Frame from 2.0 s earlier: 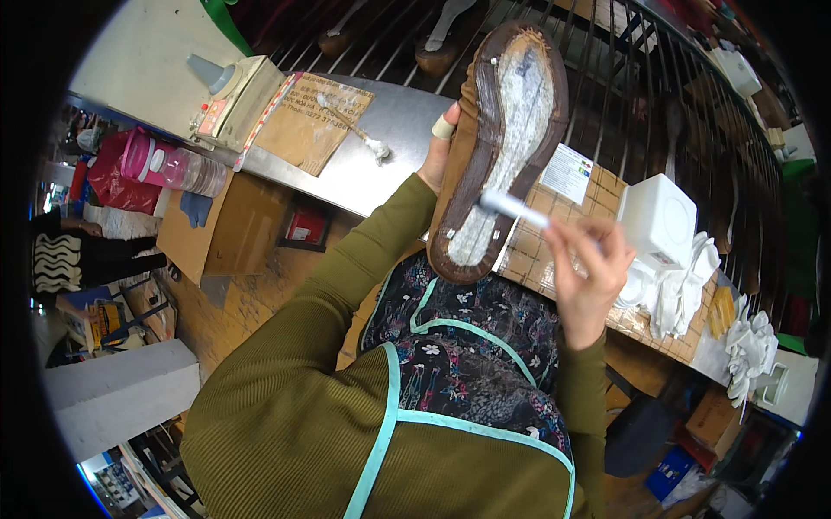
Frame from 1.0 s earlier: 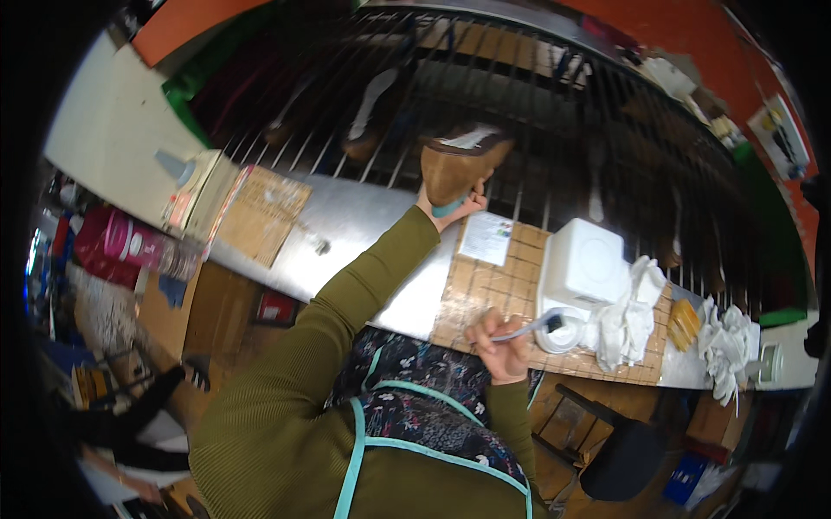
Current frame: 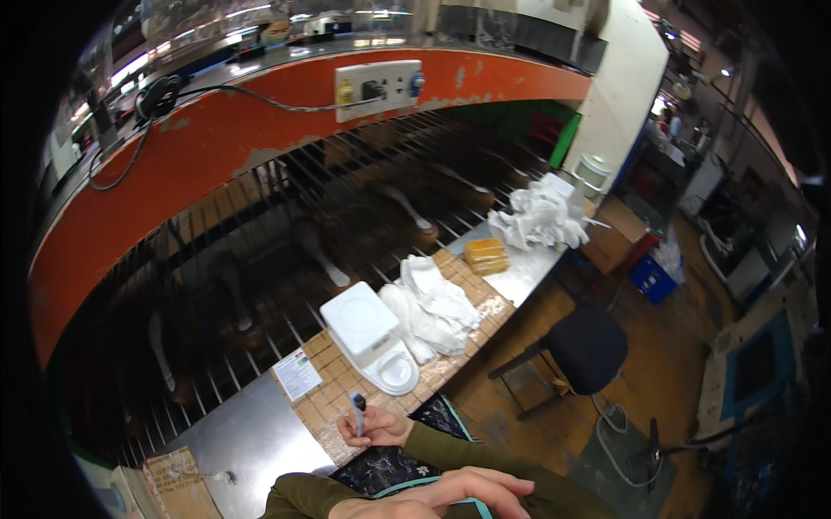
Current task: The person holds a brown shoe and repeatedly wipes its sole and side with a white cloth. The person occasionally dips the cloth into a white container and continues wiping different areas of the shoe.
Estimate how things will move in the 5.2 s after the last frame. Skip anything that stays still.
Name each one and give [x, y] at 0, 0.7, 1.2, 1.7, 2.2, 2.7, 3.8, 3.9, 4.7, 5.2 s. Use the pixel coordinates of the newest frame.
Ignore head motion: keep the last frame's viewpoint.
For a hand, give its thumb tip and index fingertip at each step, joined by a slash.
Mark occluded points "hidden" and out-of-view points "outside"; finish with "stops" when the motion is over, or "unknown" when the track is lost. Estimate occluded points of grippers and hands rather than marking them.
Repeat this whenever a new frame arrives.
brown shoe on a teal last: [322, 253] [322, 253] [322, 253] [317, 249] [324, 259] [355, 448] [247, 444] [263, 433] [335, 403] [330, 415]
small white brush with dark bristles: [358, 414] [390, 401] [384, 215] [336, 265] [337, 198] [441, 352] [427, 359] [431, 361] [357, 373] [310, 310]
left hand: outside outside outside [299, 459]/[329, 435] [281, 429]/[309, 398] [335, 480]/[369, 431] [250, 477]/[195, 456] [263, 465]/[215, 454] [340, 416]/[324, 424] [336, 424]/[322, 436]
right hand: [366, 421]/[355, 428] [396, 406]/[382, 417] [394, 232]/[389, 250] [345, 302]/[352, 269] [330, 225]/[338, 221] [440, 391]/[441, 374] [440, 360]/[439, 365] [441, 364]/[438, 369] [370, 383]/[360, 368] [333, 321]/[320, 307]

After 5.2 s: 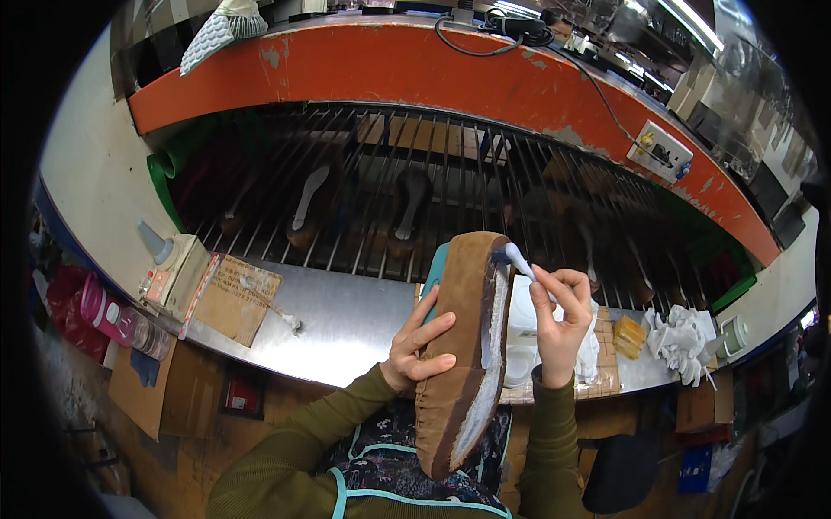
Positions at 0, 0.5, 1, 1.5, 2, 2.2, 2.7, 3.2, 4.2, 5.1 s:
brown shoe on a teal last: [464, 350] [461, 354] [455, 340] [455, 323] [441, 318] [442, 321] [442, 318] [444, 326] [456, 318] [469, 304]
small white brush with dark bristles: [523, 266] [513, 303] [498, 340] [503, 344] [481, 377] [487, 360] [490, 361] [484, 404] [501, 377] [525, 371]
left hand: [455, 362]/[449, 358] [453, 364]/[449, 360] [448, 349]/[444, 344] [455, 331]/[446, 324] [447, 332]/[441, 329] [447, 332]/[442, 332] [445, 325]/[440, 323] [449, 335]/[444, 313] [456, 317]/[458, 296] [459, 296]/[463, 254]
right hand: [531, 287]/[534, 269] [522, 314]/[522, 299] [512, 348]/[510, 332] [508, 362]/[508, 347] [487, 395]/[490, 378] [493, 378]/[497, 360] [500, 372]/[500, 355] [487, 415]/[487, 399] [506, 386]/[509, 372] [530, 382]/[532, 367]

